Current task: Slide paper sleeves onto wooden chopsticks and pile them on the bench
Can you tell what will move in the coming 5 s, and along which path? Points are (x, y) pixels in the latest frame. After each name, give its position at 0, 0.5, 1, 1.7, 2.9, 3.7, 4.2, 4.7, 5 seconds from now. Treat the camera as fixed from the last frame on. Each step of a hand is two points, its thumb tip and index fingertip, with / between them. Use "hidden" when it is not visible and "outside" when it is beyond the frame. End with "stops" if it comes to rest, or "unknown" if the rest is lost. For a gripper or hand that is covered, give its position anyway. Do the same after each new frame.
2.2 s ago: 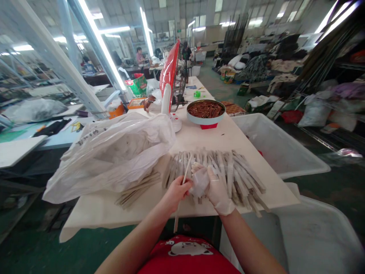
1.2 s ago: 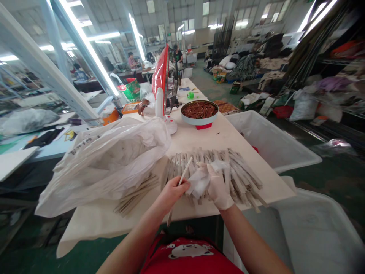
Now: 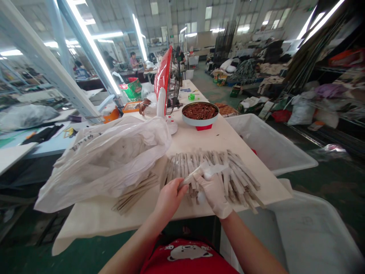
flat wooden chopstick: (193, 176) (200, 177) (201, 177) (179, 168) hidden hidden hidden hidden hidden
flat wooden chopstick: hidden hidden hidden hidden hidden (161, 189) (176, 188) (190, 174) (198, 168)
bunch of translucent white sleeves: (208, 178) (209, 188) (208, 183) (214, 190) hidden (193, 167) (208, 169) (198, 177) (201, 174)
left hand: (185, 188)/(184, 184) (184, 189)/(183, 192) (188, 187)/(187, 192) (184, 172)/(184, 171) (133, 192)/(135, 191) (157, 197)/(154, 199) (168, 198)/(165, 199) (177, 188)/(179, 186) (183, 185)/(182, 191)
right hand: (195, 174)/(195, 174) (200, 173)/(196, 175) (204, 175)/(200, 178) (219, 174)/(216, 169) unknown

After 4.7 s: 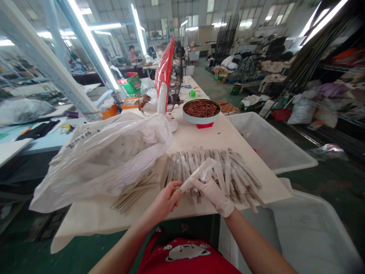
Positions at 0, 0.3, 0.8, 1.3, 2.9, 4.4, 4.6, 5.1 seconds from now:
flat wooden chopstick: (196, 175) (204, 169) (214, 180) (215, 167) hidden hidden hidden hidden
flat wooden chopstick: hidden hidden hidden hidden hidden (206, 174) (203, 181) (206, 175)
bunch of translucent white sleeves: (204, 179) (208, 176) (223, 184) (246, 193) (196, 171) (207, 182) (226, 169) (205, 188)
left hand: (182, 190)/(183, 187) (189, 187)/(187, 193) (203, 192)/(200, 198) (217, 173)/(219, 173) unknown
right hand: (188, 183)/(189, 186) (202, 173)/(195, 174) (219, 175)/(211, 177) (252, 176)/(246, 169) (192, 165)/(190, 172) (199, 176)/(193, 180) (207, 174)/(198, 177) (207, 176)/(197, 180)

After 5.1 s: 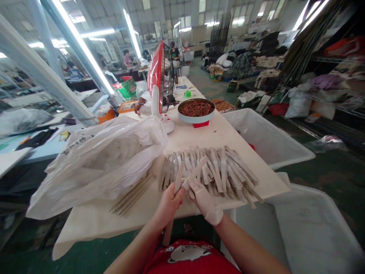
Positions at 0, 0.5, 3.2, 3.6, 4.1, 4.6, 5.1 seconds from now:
flat wooden chopstick: (174, 199) (187, 191) (213, 182) (217, 166) hidden hidden hidden
bunch of translucent white sleeves: (193, 185) (224, 180) hidden hidden hidden hidden hidden
left hand: (181, 189)/(181, 191) (191, 176)/(193, 166) (195, 193)/(193, 200) (183, 195)/(184, 187) (110, 176)/(115, 173) unknown
right hand: (195, 174)/(186, 177) (223, 172)/(219, 167) (212, 179)/(198, 180) (211, 165)/(210, 161) unknown

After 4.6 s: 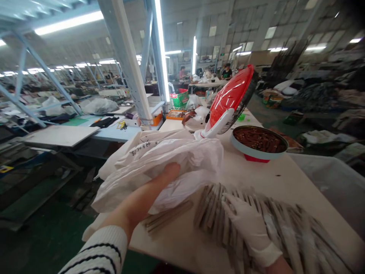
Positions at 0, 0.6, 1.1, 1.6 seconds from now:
large white plastic bag: (166, 177) (161, 170) (169, 176) (174, 179)
right hand: (224, 203)/(223, 195) (192, 209)/(189, 202) (206, 218)/(201, 210) (196, 223)/(190, 215)

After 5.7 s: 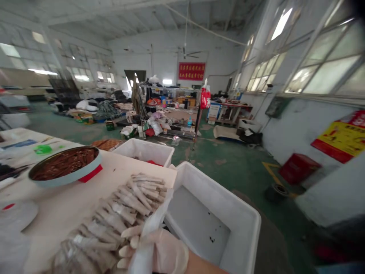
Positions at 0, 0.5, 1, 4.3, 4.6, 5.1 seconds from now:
flat wooden chopstick: hidden hidden hidden (100, 258) (108, 246) (99, 249)
bunch of translucent white sleeves: (148, 237) (182, 252) outside (122, 228) (128, 232) (120, 244)
right hand: (140, 245)/(128, 236) (175, 251)/(159, 245) outside/(119, 273) (108, 225)/(99, 237) (115, 221)/(113, 230) (108, 236)/(104, 238)

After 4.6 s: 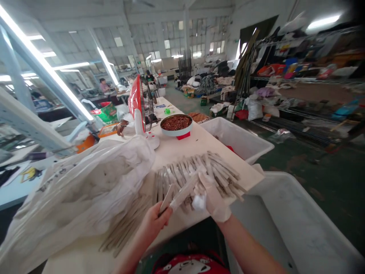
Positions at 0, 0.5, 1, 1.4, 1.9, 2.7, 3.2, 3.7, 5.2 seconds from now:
flat wooden chopstick: (184, 193) (179, 187) (173, 179) hidden hidden hidden hidden hidden hidden
flat wooden chopstick: (161, 209) (163, 206) (166, 199) (169, 194) (172, 225) (185, 183) (191, 189) (189, 171) hidden
bunch of translucent white sleeves: (200, 196) (190, 197) (203, 187) (188, 190) (195, 198) (188, 192) (204, 196) (214, 181) (170, 190)
left hand: (174, 207)/(170, 213) (168, 203)/(167, 210) (180, 179)/(180, 184) (179, 193)/(176, 197) (179, 213)/(184, 223) (170, 204)/(172, 199) (183, 201)/(183, 207) (190, 173)/(189, 168) (134, 211)/(136, 213)
right hand: (194, 181)/(190, 185) (185, 185)/(182, 183) (205, 174)/(201, 171) (183, 186)/(180, 185) (192, 180)/(193, 186) (178, 197)/(176, 192) (196, 179)/(190, 182) (214, 170)/(209, 167) (164, 179)/(167, 184)

